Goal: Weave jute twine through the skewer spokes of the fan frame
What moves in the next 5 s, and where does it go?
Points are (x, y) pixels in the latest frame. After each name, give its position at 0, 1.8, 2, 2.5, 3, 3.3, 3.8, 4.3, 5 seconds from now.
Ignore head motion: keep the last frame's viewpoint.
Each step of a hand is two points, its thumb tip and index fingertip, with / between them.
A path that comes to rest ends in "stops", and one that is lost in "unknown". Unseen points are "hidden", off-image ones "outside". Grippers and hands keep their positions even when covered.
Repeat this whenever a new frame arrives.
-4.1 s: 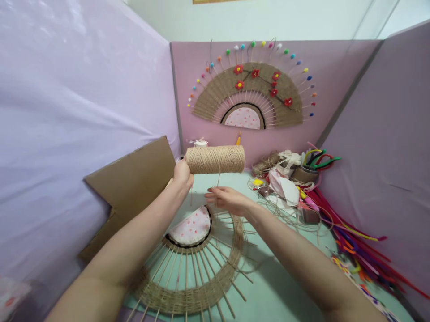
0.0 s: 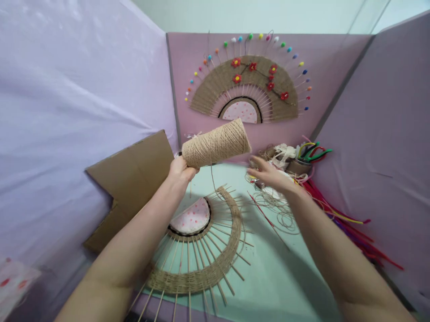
jute twine spool: (216, 145) (233, 152) stops
half-woven skewer fan frame: (193, 239) (193, 239) (193, 239) (200, 235) (199, 233) (199, 230) (208, 227) (223, 228) (224, 216)
loose jute twine strand: (277, 207) hidden (287, 200) (291, 227) (291, 227) (288, 218) (289, 218) (292, 220) (303, 202)
left hand: (193, 153)/(194, 140) (235, 139)/(234, 137) (219, 172)/(218, 167) (203, 239)/(203, 221) (203, 224)/(198, 205) (200, 228)/(195, 201) (214, 199)/(205, 203) (231, 199)/(222, 201) (230, 189)/(224, 195)

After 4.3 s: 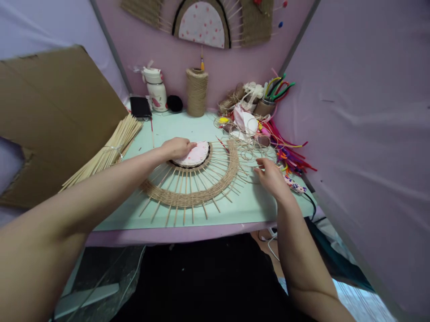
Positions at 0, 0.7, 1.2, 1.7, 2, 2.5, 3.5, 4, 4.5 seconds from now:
half-woven skewer fan frame: (192, 173) (191, 162) (192, 173) (191, 174) (190, 175) (190, 173) (194, 178) (194, 177) (189, 178)
loose jute twine strand: (250, 154) (260, 138) (250, 151) (244, 157) (240, 157) (246, 155) (249, 161) (249, 158) (251, 159)
left hand: (196, 144)/(188, 149) (194, 132)/(189, 141) (197, 147)/(190, 150) (173, 199)/(184, 188) (166, 215)/(177, 198) (171, 217)/(182, 204) (163, 220)/(173, 207) (186, 173)/(187, 160) (204, 149)/(186, 155)
right hand: (254, 168)/(253, 160) (285, 126)/(281, 129) (258, 165)/(253, 160) (222, 196)/(217, 196) (222, 199)/(216, 198) (237, 186)/(228, 185) (243, 192)/(244, 192) (247, 182)/(247, 186) (252, 180)/(249, 183)

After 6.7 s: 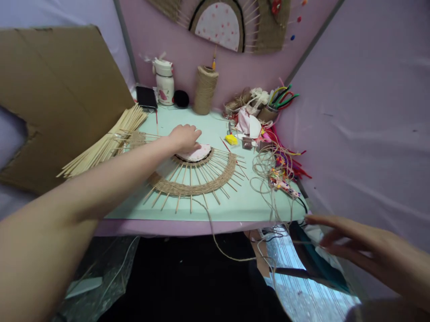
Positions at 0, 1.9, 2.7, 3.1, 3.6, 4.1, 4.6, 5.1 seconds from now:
half-woven skewer fan frame: (191, 166) (196, 175) stops
loose jute twine strand: (265, 210) (257, 242) (226, 202) (233, 211) (231, 214) (230, 204) (230, 204) (239, 218)
left hand: (201, 145)/(198, 136) (202, 184)/(203, 171) (194, 214)/(198, 191) (202, 225)/(203, 198) (194, 221)/(197, 195) (187, 222)/(195, 199) (220, 228)/(223, 196) (212, 236)/(222, 209)
right hand: (334, 237)/(324, 221) (291, 246)/(289, 235) (230, 202)/(230, 204) (235, 213)/(236, 211) (234, 214)/(234, 219) (233, 204)/(235, 209) (232, 203)/(234, 208) (241, 217)/(244, 225)

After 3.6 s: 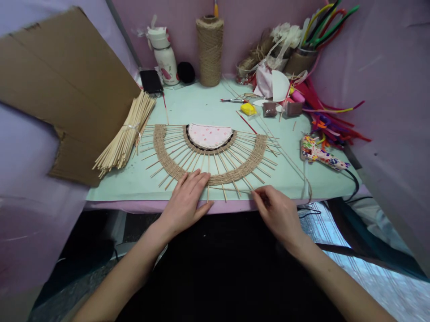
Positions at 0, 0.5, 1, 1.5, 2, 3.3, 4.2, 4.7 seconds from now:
loose jute twine strand: (251, 192) (249, 182) (249, 182) (260, 196) (262, 191) (266, 199) (263, 177) (275, 198)
left hand: (211, 201)/(211, 175) (204, 201)/(210, 180) (239, 206)/(240, 175) (231, 214)/(240, 188) (226, 213)/(237, 190) (228, 188)/(250, 188) (245, 188)/(255, 182) (244, 196)/(251, 189)
right hand: (254, 192)/(255, 197) (252, 182)/(255, 187) (251, 181)/(254, 186) (262, 195)/(267, 202) (267, 191)/(269, 197) (270, 199)/(273, 206) (266, 175)/(265, 180) (279, 197)/(281, 204)

